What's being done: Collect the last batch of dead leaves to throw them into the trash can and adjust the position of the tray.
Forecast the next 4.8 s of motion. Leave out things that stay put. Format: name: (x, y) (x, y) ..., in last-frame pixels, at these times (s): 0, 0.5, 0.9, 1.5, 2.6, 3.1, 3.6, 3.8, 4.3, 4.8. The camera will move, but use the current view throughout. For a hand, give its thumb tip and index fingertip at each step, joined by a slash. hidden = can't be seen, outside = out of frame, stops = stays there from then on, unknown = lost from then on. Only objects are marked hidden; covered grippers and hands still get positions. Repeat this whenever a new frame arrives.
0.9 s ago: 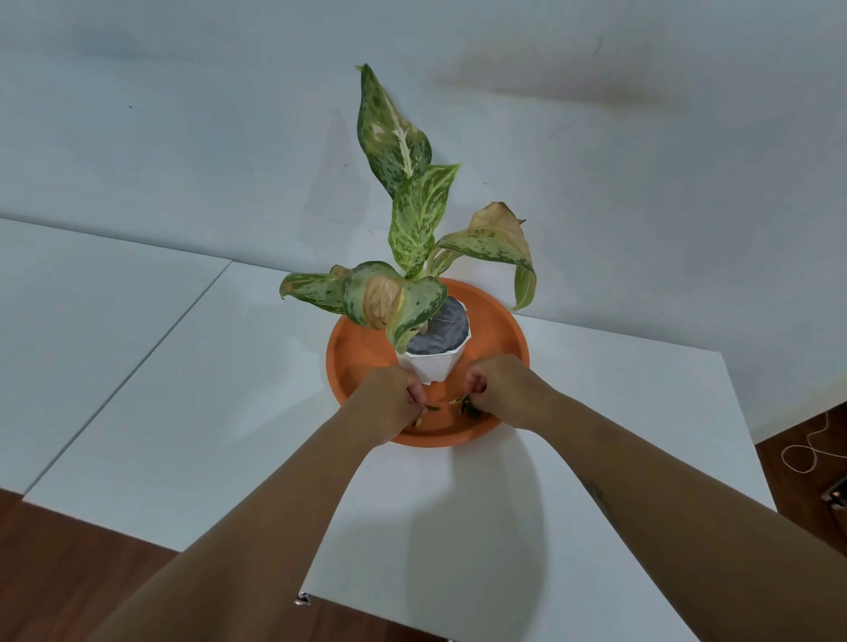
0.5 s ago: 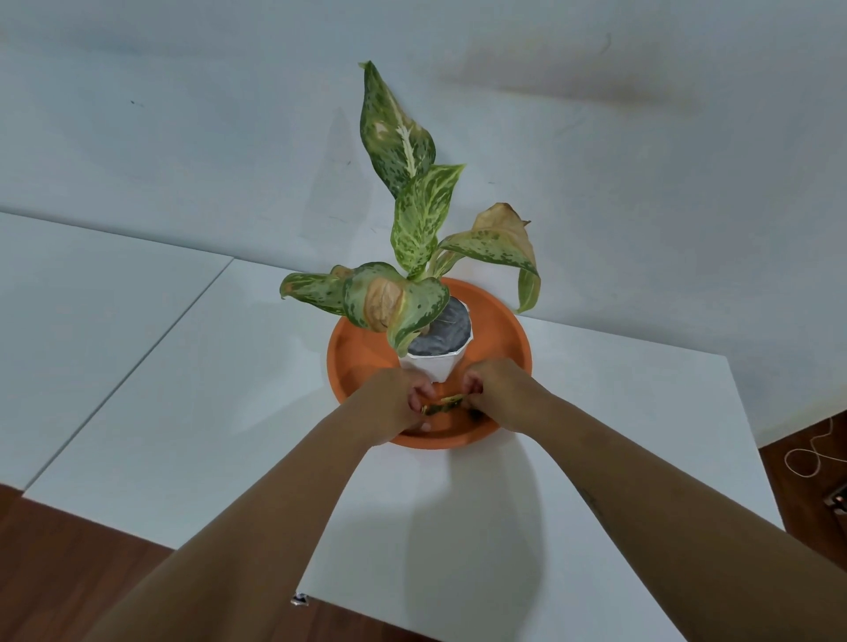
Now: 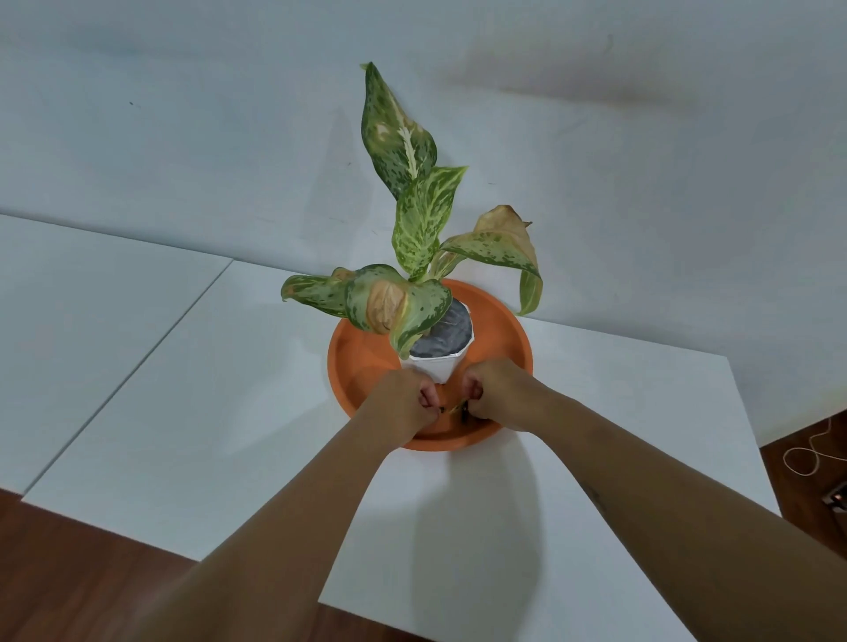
small yellow-brown leaf scraps: (438, 410) (421, 398) (444, 401) (751, 527) outside hidden hidden hidden hidden hidden
dark green and yellow leaf scraps: (464, 410) (475, 387) (509, 381) (808, 510) outside hidden hidden hidden hidden hidden
left hand: (431, 408)/(435, 407) (422, 398)/(422, 390) (447, 399)/(443, 391) (756, 527)/(749, 518) outside outside outside outside (482, 440)/(496, 440) (405, 424)/(338, 345)
right hand: (472, 405)/(465, 403) (482, 385)/(474, 380) (514, 386)/(510, 378) (809, 517)/(805, 507) outside outside outside outside (631, 447)/(626, 443) (483, 435)/(491, 401)

